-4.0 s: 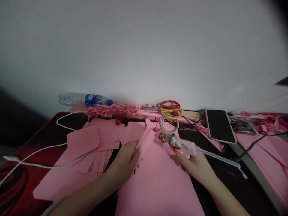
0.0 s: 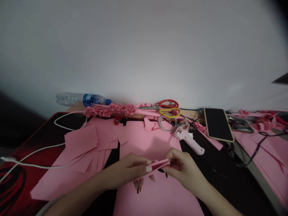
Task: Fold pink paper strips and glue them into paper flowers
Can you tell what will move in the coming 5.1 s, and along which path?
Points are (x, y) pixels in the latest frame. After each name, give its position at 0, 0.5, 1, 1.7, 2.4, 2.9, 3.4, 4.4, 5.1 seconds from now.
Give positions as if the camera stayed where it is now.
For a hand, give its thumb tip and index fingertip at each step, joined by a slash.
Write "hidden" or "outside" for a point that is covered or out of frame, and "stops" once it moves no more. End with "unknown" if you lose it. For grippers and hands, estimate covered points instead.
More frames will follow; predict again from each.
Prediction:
folded pink paper strip: (153, 167) (153, 168) (153, 166) (152, 167) (151, 162) (150, 161) (150, 162) (156, 137) (149, 143)
left hand: (154, 169)/(156, 182) (150, 169)/(150, 179) unknown
right hand: (160, 165)/(168, 167) (161, 167)/(162, 170) (161, 169)/(157, 165) (161, 169)/(161, 174) (161, 165)/(160, 165) (159, 164)/(159, 162) (159, 163)/(158, 163) (171, 151)/(171, 157) (158, 164)/(158, 175)

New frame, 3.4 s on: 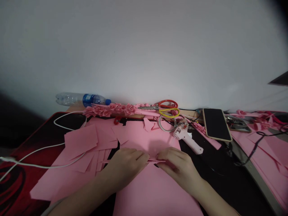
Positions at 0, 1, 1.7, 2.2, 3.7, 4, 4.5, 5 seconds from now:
pink hot glue gun: (185, 136) (185, 136) (185, 136) (185, 136) (179, 147) stops
folded pink paper strip: (150, 161) (156, 137) (149, 142) (150, 144) (150, 134) stops
right hand: (158, 162)/(158, 162) (170, 150)/(170, 156) (157, 163)/(158, 174) (158, 165)/(161, 180) (174, 154)/(176, 163) (173, 153)/(175, 161) (173, 154)/(172, 159) (172, 153)/(170, 158)

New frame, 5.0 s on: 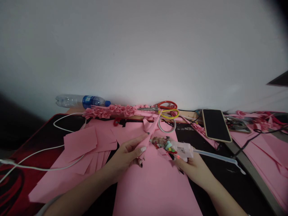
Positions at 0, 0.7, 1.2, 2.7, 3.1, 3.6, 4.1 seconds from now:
right hand: (171, 155)/(169, 159) (171, 157)/(174, 165) (171, 158)/(177, 166) (171, 156)/(173, 162) (171, 159)/(173, 165) (170, 157)/(165, 155) (172, 153)/(172, 155)

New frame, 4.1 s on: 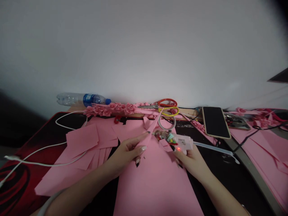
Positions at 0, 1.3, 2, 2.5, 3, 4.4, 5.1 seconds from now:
pink hot glue gun: (177, 141) (175, 142) (174, 143) (176, 140) (173, 145) stops
right hand: (171, 149)/(171, 151) (171, 150)/(170, 152) (170, 151)/(169, 152) (171, 148)/(173, 154) (169, 154)/(166, 152) stops

